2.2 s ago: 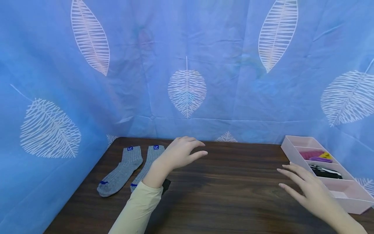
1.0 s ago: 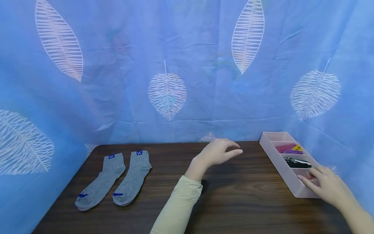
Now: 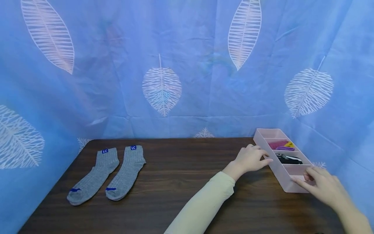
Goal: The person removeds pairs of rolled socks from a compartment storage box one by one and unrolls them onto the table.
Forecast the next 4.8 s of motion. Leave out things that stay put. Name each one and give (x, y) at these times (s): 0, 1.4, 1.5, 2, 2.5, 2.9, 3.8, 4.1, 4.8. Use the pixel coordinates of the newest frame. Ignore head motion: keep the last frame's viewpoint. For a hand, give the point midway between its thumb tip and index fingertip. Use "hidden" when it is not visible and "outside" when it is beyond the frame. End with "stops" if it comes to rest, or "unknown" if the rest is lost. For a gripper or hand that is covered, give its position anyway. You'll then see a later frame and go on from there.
black and white striped sock: (289, 159) (289, 159) (289, 159) (295, 160) (295, 160) (295, 158) (298, 159) (303, 154) (296, 142)
black and white striped sock: (289, 159) (289, 159) (289, 159) (295, 160) (295, 160) (295, 158) (298, 159) (303, 154) (296, 142)
left hand: (275, 159) (285, 160) (285, 160) (285, 161) (286, 159) (287, 160) (289, 158) (292, 156) (286, 141)

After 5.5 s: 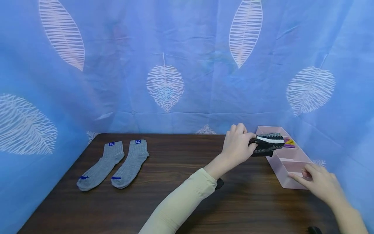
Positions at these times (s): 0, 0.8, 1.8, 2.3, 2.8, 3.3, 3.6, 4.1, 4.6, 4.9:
black and white striped sock: (268, 142) (234, 156) (210, 155) (199, 155) (202, 155) (200, 158) (200, 158) (199, 158) (198, 160) (197, 163)
black and white striped sock: (268, 142) (234, 156) (210, 155) (199, 155) (202, 155) (200, 158) (200, 158) (199, 158) (198, 160) (197, 163)
left hand: (261, 139) (229, 154) (207, 151) (197, 150) (200, 154) (199, 153) (198, 152) (198, 153) (201, 153) (202, 156)
right hand: (302, 177) (303, 178) (302, 178) (302, 178) (300, 176) (250, 162) (224, 162) (207, 169) (205, 174) (202, 178)

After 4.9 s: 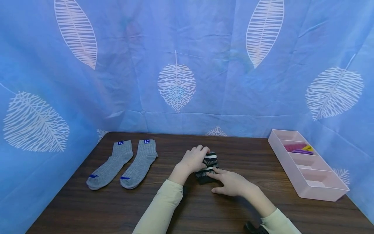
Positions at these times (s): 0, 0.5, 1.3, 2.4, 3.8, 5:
black and white striped sock: (208, 166) (206, 167) (204, 164) (203, 164) (197, 160) (199, 163)
black and white striped sock: (208, 166) (206, 167) (204, 164) (203, 164) (197, 160) (199, 163)
left hand: (213, 159) (211, 157) (209, 150) (209, 147) (199, 137) (199, 144)
right hand: (213, 182) (212, 186) (212, 185) (213, 188) (210, 185) (218, 190)

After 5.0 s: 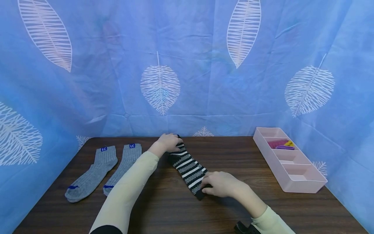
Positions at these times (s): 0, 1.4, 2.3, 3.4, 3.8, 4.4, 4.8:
black and white striped sock: (187, 166) (178, 168) (173, 169) (161, 170) (157, 170) stops
black and white striped sock: (187, 166) (176, 168) (168, 167) (154, 168) (151, 168) stops
left hand: (186, 146) (167, 174) (164, 200) (151, 211) (147, 210) stops
right hand: (207, 192) (204, 164) (187, 155) (165, 153) (161, 154) (169, 144) (168, 147)

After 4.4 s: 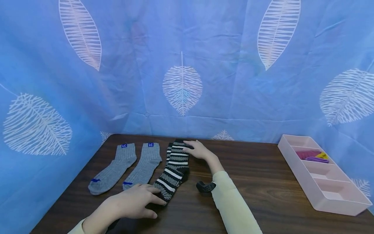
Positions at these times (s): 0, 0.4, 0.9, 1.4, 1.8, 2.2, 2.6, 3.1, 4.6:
black and white striped sock: (176, 170) (177, 169) (177, 168) (177, 165) (178, 164) (180, 170) (189, 171) (200, 172) (199, 181)
left hand: (166, 211) (163, 211) (159, 210) (158, 204) (161, 202) (168, 209) (179, 216) (190, 223) (190, 231)

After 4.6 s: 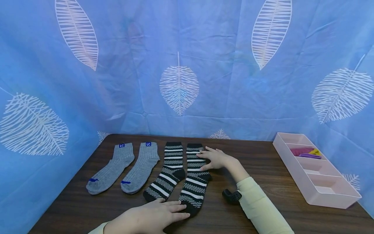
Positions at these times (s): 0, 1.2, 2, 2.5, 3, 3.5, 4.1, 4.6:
left hand: (188, 228) (179, 206) (177, 182) (183, 179) (211, 169) (251, 147) (285, 149) (304, 156)
right hand: (203, 161) (211, 144) (253, 158) (305, 179) (328, 191) (332, 196) stops

